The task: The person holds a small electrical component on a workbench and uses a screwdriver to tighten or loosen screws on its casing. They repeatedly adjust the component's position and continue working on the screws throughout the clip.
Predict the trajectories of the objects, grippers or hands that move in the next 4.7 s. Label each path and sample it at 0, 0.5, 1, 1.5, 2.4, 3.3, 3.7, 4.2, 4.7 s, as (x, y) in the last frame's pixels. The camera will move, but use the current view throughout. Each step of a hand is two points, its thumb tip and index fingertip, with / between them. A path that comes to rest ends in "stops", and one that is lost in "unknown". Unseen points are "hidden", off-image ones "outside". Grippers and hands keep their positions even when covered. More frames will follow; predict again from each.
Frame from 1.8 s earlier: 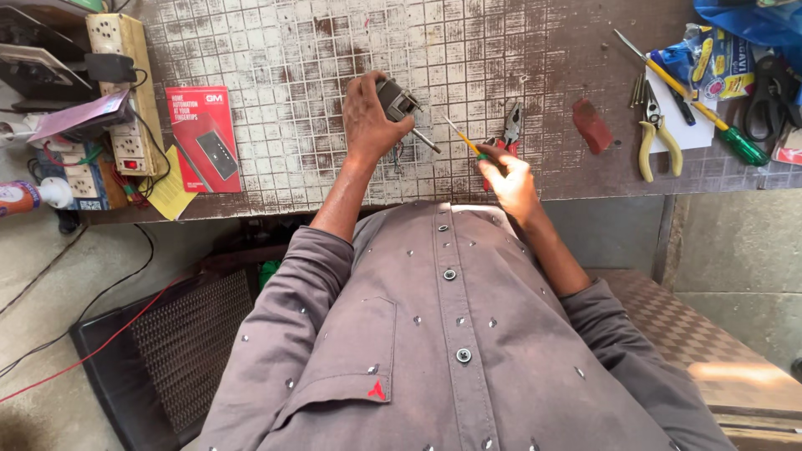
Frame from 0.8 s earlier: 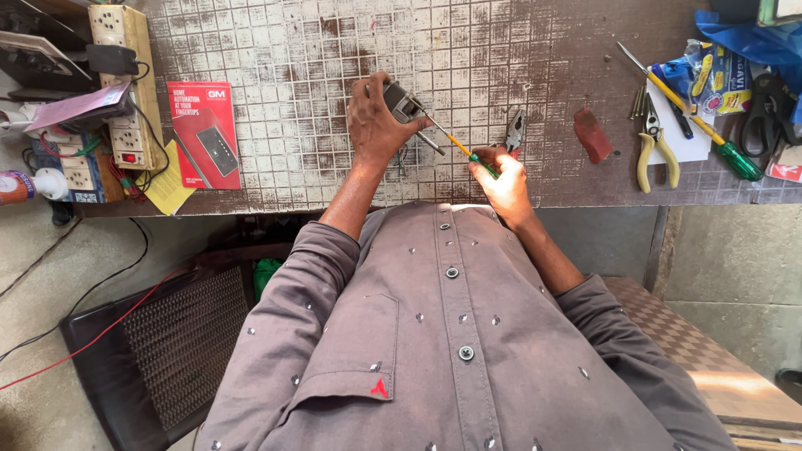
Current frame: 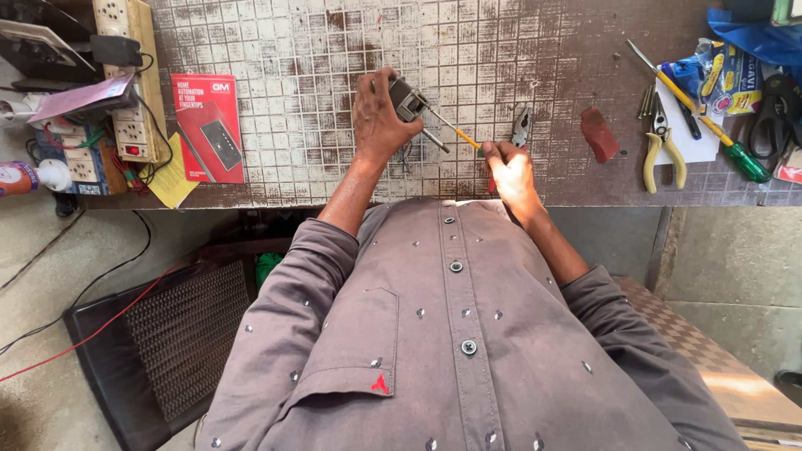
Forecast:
small grey electric motor with shaft: (403, 100) (394, 94) (387, 89) (386, 84) stops
small green and yellow screwdriver: (479, 147) (474, 140) (459, 136) (466, 131) stops
dark metal bolt: (424, 103) (414, 97) (406, 94) (405, 85) stops
left hand: (416, 117)/(394, 73) (409, 110)/(383, 66) (402, 107)/(375, 62) (400, 101)/(374, 56) stops
right hand: (482, 145)/(482, 156) (472, 144)/(481, 139) (461, 133)/(458, 142) (469, 144)/(474, 127) (468, 136)/(471, 125) (465, 130)/(477, 124) (471, 120)/(469, 136) (461, 131)/(471, 125) (463, 132)/(471, 124)

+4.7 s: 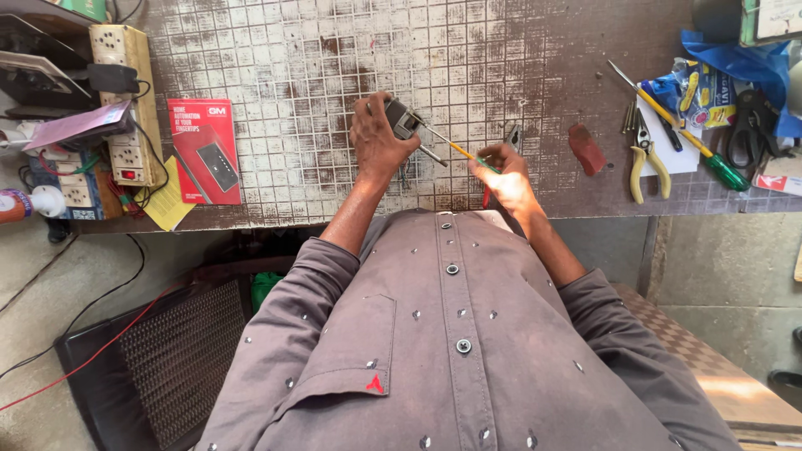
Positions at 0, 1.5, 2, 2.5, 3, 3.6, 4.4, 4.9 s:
small grey electric motor with shaft: (400, 119) (408, 121) (409, 124) (410, 125) (409, 126) (408, 127) (411, 131) (403, 136)
small green and yellow screwdriver: (474, 158) (481, 160) (480, 160) (480, 160) (480, 162) (477, 165) (467, 176) (514, 164)
dark metal bolt: (419, 119) (427, 123) (428, 125) (429, 127) (429, 128) (427, 129) (429, 133) (428, 137)
left hand: (413, 135)/(386, 97) (422, 137)/(395, 99) (422, 139)/(396, 102) (423, 140)/(395, 104) (423, 141)/(396, 104) (422, 142)/(397, 106) (423, 146)/(401, 111) (421, 153)/(387, 106)
right hand: (473, 165)/(479, 157) (477, 164)/(486, 160) (483, 155)/(482, 176) (483, 160)/(484, 176) (477, 169)/(488, 161) (477, 154)/(472, 175) (472, 167)/(462, 191) (508, 171)/(522, 159)

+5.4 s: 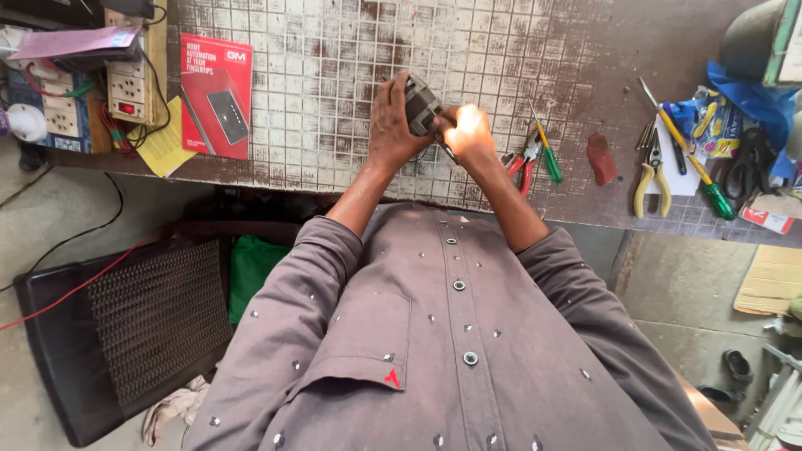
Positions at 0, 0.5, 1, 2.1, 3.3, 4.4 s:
dark metal bolt: (448, 115) (445, 119) (439, 119) (438, 126) (435, 127) (432, 123)
left hand: (441, 128)/(403, 69) (431, 133)/(414, 69) stops

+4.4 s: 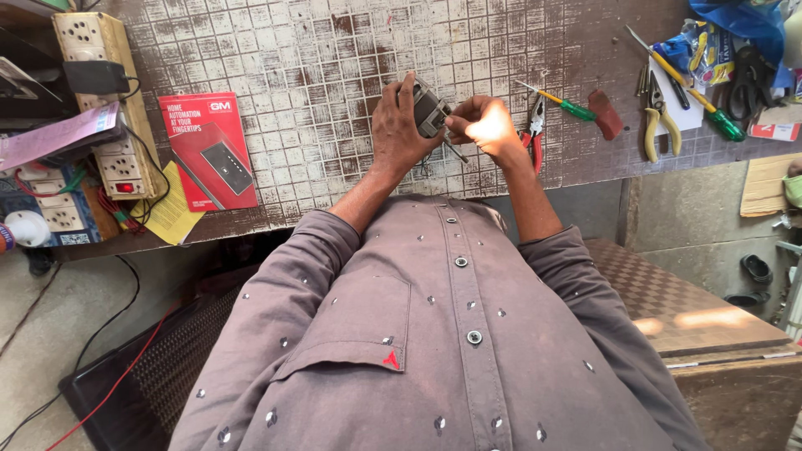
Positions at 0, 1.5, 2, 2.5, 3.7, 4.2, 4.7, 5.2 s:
right hand: (447, 119)/(452, 118) (439, 127)/(446, 125) (439, 132)/(448, 127) (438, 132)/(448, 128) (444, 129)/(444, 126) (443, 132)/(447, 129) (439, 131)/(443, 131) (439, 129)/(439, 131)

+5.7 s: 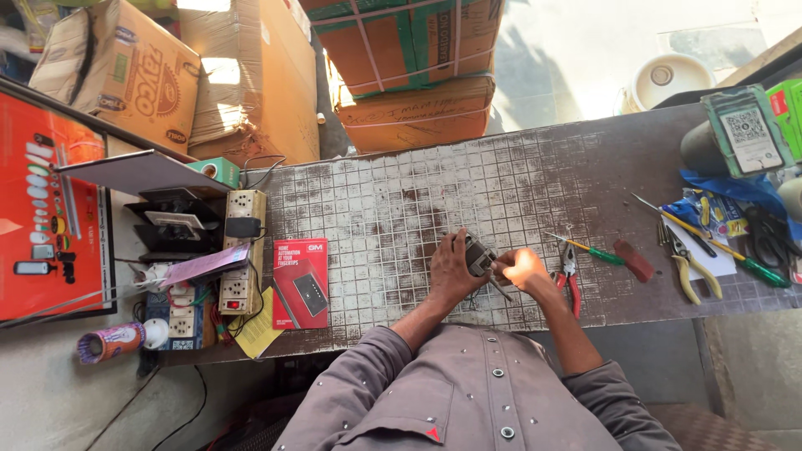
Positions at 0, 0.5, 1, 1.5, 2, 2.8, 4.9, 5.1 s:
small grey electric motor with shaft: (476, 257) (477, 258) (476, 259) (476, 260) (477, 260) (474, 255) (495, 243) (495, 243)
left hand: (490, 271)/(461, 228) (489, 272)/(462, 228) (488, 272)/(462, 229) (488, 274)/(462, 231) (489, 276)/(462, 230) (479, 254)/(466, 224) outside (343, 27)/outside
right hand: (488, 263)/(490, 266) (490, 268)/(494, 264) (485, 270)/(493, 264) (485, 270)/(492, 268) (488, 272)/(493, 266) (453, 332)/(434, 316) (669, 222)/(681, 221) (676, 223)/(687, 221)

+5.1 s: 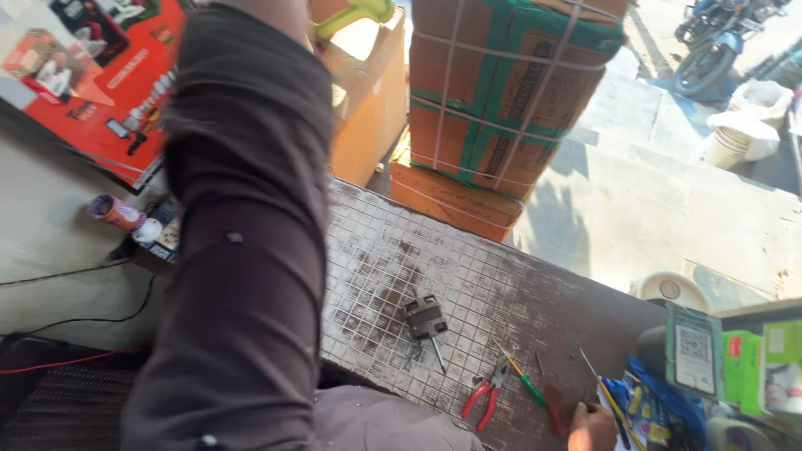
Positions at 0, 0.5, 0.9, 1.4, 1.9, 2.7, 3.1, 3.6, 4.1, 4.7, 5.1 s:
small grey electric motor with shaft: (425, 318) (425, 318) (425, 318) (425, 318) (423, 321) (403, 315) (383, 308) (376, 315) stops
long brass-coloured bolt: hidden hidden (451, 348) (436, 348) (447, 363) (439, 373) (413, 331) (399, 325) stops
left hand: (376, 89)/(335, 40) (445, 291)/(445, 281) (447, 341)/(444, 337) (431, 333)/(428, 329) (432, 355)/(416, 292) (409, 322)/(403, 301) (370, 304)/(391, 296) (367, 319)/(380, 296) (369, 326)/(381, 301) (368, 330)/(378, 304) (375, 335)/(379, 292)
right hand: (579, 390)/(589, 395) (495, 359)/(494, 354) (452, 356)/(455, 351) (437, 363)/(446, 344) (445, 376)/(448, 368) (438, 381)/(443, 374) (415, 345)/(420, 338) (398, 341)/(404, 335) stops

